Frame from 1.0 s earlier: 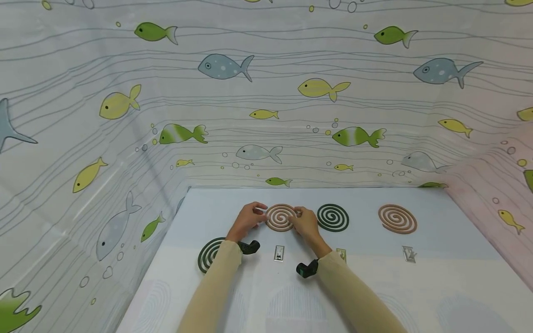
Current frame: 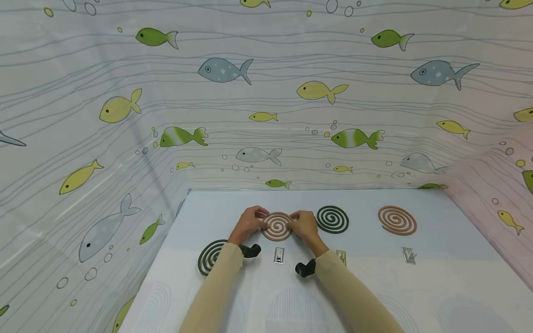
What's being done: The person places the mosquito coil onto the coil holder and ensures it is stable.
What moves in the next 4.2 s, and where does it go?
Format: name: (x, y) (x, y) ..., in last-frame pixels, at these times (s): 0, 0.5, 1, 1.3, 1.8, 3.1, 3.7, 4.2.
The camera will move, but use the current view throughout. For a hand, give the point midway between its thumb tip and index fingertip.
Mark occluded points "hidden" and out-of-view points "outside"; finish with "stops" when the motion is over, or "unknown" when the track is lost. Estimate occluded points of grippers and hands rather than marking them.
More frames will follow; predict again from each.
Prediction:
brown spiral mosquito coil: (277, 227) (279, 226) (284, 224) (284, 222) (281, 216) (280, 225) (280, 231) (279, 236)
left hand: (264, 221) (264, 221) (266, 218) (269, 217) (265, 212) (266, 224) (266, 231) (265, 237)
right hand: (284, 222) (284, 219) (289, 209) (289, 208) (284, 211) (284, 221) (282, 227) (282, 232)

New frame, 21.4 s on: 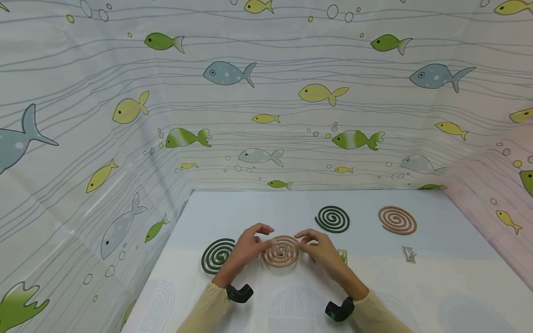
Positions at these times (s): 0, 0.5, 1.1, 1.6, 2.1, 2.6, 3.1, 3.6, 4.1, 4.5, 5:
left hand: (269, 238) (283, 228) (303, 219) (310, 217) (316, 215) (316, 215) (317, 217) (317, 217) (318, 216) stops
right hand: (291, 242) (304, 230) (322, 222) (333, 219) (340, 218) (342, 215) (339, 215) stops

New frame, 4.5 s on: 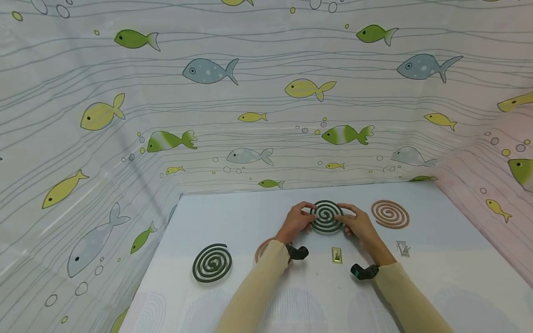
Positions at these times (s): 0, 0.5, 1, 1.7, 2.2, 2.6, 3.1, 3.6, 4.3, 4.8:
dark green spiral mosquito coil: (326, 216) (325, 215) (325, 220) (326, 222) (326, 227) (328, 232) (332, 241) (336, 249) (339, 257) (339, 257)
left hand: (313, 213) (314, 214) (313, 215) (316, 220) (317, 226) (320, 231) (323, 240) (327, 249) (329, 256) (329, 257)
right hand: (334, 211) (331, 211) (330, 212) (329, 218) (329, 224) (331, 229) (336, 237) (340, 246) (342, 253) (341, 254)

